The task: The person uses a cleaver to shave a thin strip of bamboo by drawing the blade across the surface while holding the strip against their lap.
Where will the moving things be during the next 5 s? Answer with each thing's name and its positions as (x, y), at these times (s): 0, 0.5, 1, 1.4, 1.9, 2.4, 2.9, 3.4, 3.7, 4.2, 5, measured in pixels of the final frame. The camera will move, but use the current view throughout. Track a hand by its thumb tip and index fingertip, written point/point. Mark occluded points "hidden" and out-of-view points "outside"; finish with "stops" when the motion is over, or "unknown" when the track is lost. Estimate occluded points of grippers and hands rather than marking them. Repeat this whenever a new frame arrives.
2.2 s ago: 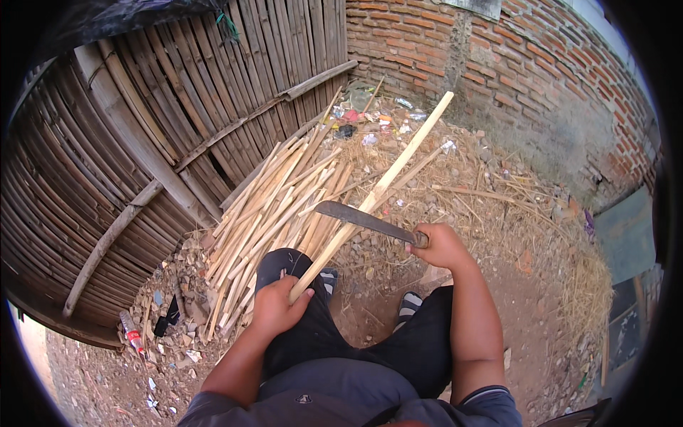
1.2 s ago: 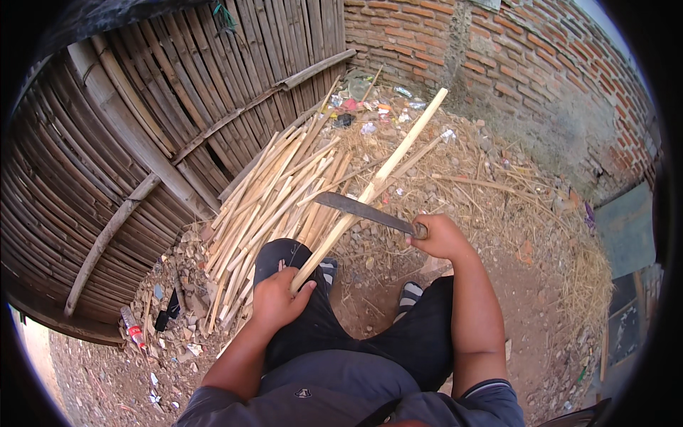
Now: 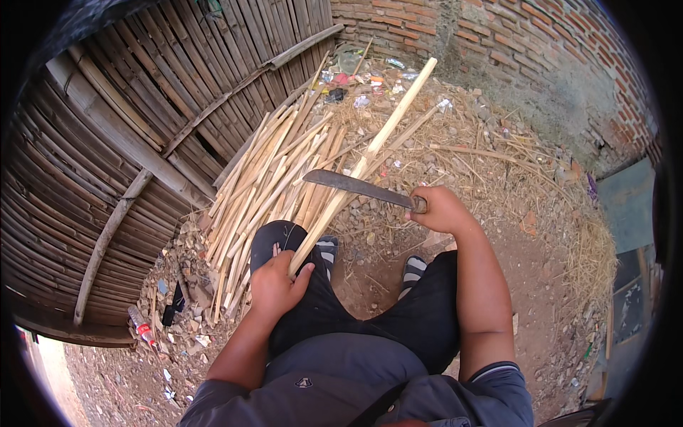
long steel cleaver: (365, 189) (364, 188) (363, 187) (358, 187) (383, 163) (381, 162) (352, 214) (362, 196) (353, 206) (358, 224) (341, 232)
long pale bamboo strip: (361, 168) (359, 166) (358, 165) (363, 171) (366, 179) (364, 180) (342, 217) (342, 224) (369, 221) (374, 227) (361, 218)
left hand: (310, 267)/(293, 257) (309, 267)/(292, 258) (308, 266)/(292, 259) (310, 267)/(294, 260) (308, 268)/(294, 266) (296, 277)/(283, 276) (272, 323)/(262, 325) (275, 320)/(261, 326) (286, 313)/(274, 322) (289, 309)/(280, 321) (288, 292)/(286, 309)
right hand: (408, 219)/(414, 203) (408, 214)/(415, 200) (407, 215)/(417, 202) (402, 215)/(415, 204) (418, 201)/(428, 189) (420, 201)/(431, 190) (402, 234)/(409, 218) (419, 222)/(422, 209) (413, 225)/(412, 210) (417, 230)/(415, 218) (399, 241)/(403, 229)

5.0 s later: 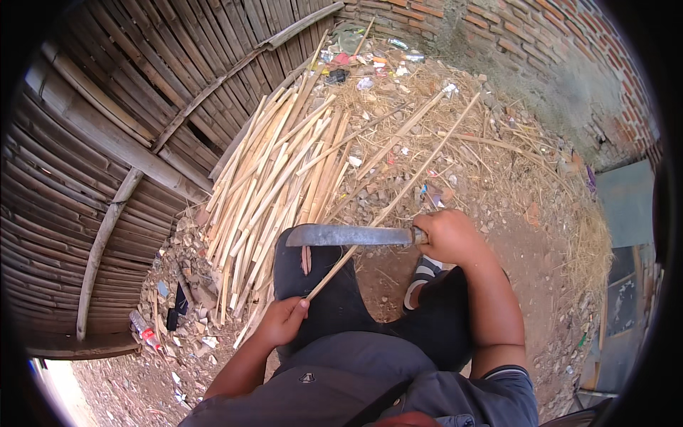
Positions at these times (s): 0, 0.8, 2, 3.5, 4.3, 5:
long steel cleaver: (360, 236) (376, 226) (354, 258) (401, 184) (386, 204) (384, 205)
long pale bamboo strip: (379, 219) (387, 210) (378, 195) (385, 199) stops
left hand: (306, 301)/(303, 317) (307, 303)/(297, 316) (319, 293)/(305, 303) (323, 295)/(308, 304) stops
right hand: (421, 245)/(426, 233) (429, 241)/(436, 229) (409, 259)/(413, 244) (436, 225)/(443, 212) (431, 236)/(433, 221) (429, 237)/(432, 223)

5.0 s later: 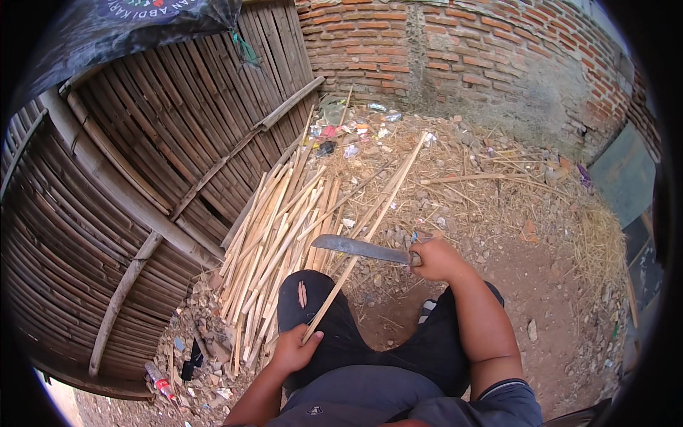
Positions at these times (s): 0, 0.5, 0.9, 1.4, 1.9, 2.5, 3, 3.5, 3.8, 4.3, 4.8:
long steel cleaver: (367, 250) (356, 267) (356, 268) (356, 268) (355, 268) (354, 269) (359, 264) (354, 270) (357, 256) stops
right hand: (412, 270)/(414, 258) (402, 282)/(403, 268) (401, 282)/(403, 269) (400, 282)/(403, 268) (400, 284)/(403, 270) (399, 284)/(402, 270) (404, 271)/(409, 256) (398, 277)/(406, 262) (404, 270)/(412, 257) (409, 270)/(411, 257) (410, 269)/(410, 256)

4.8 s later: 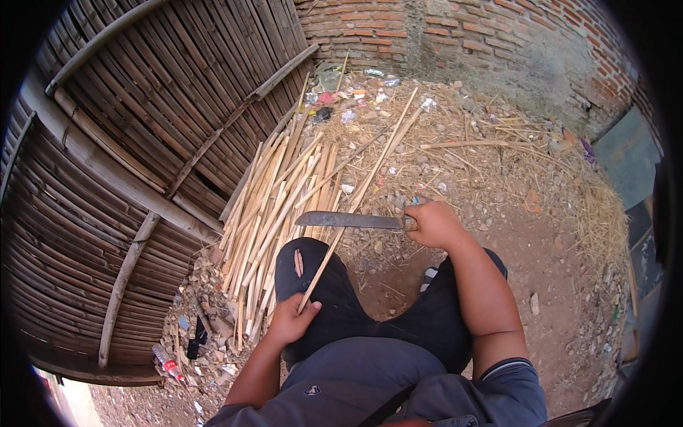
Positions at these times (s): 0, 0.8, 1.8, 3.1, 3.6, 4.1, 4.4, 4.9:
long steel cleaver: (356, 221) (355, 227) (354, 227) (356, 224) (354, 234) stops

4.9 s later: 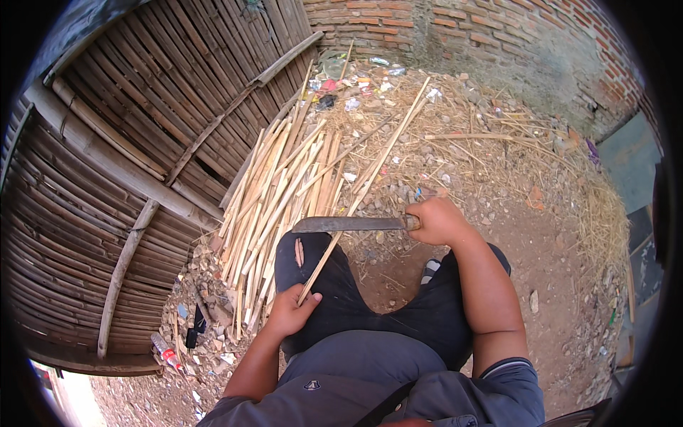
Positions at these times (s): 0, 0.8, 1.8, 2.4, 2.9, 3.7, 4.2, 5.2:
long steel cleaver: (356, 224) (350, 230) (360, 227) (371, 202) (373, 198) (370, 207) stops
right hand: (413, 233)/(415, 220) (406, 241)/(407, 226) (416, 231)/(416, 219) (421, 222)/(423, 210) (423, 219)/(424, 208) (423, 221)/(426, 212) (422, 221)/(426, 212) (420, 226)/(422, 214)

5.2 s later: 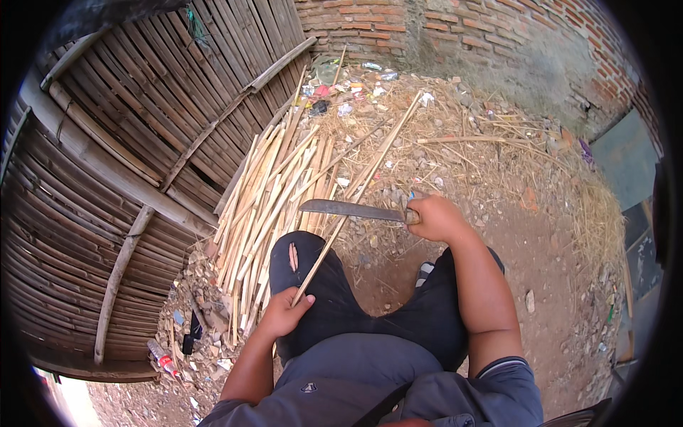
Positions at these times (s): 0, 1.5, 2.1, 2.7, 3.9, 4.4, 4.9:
long steel cleaver: (360, 211) (355, 213) (357, 204) (346, 221) (344, 230) (348, 226) (349, 226)
right hand: (412, 229)/(414, 217) (401, 238)/(406, 222) (405, 230)/(412, 216) (403, 231)/(405, 219) (400, 239)/(401, 226) stops

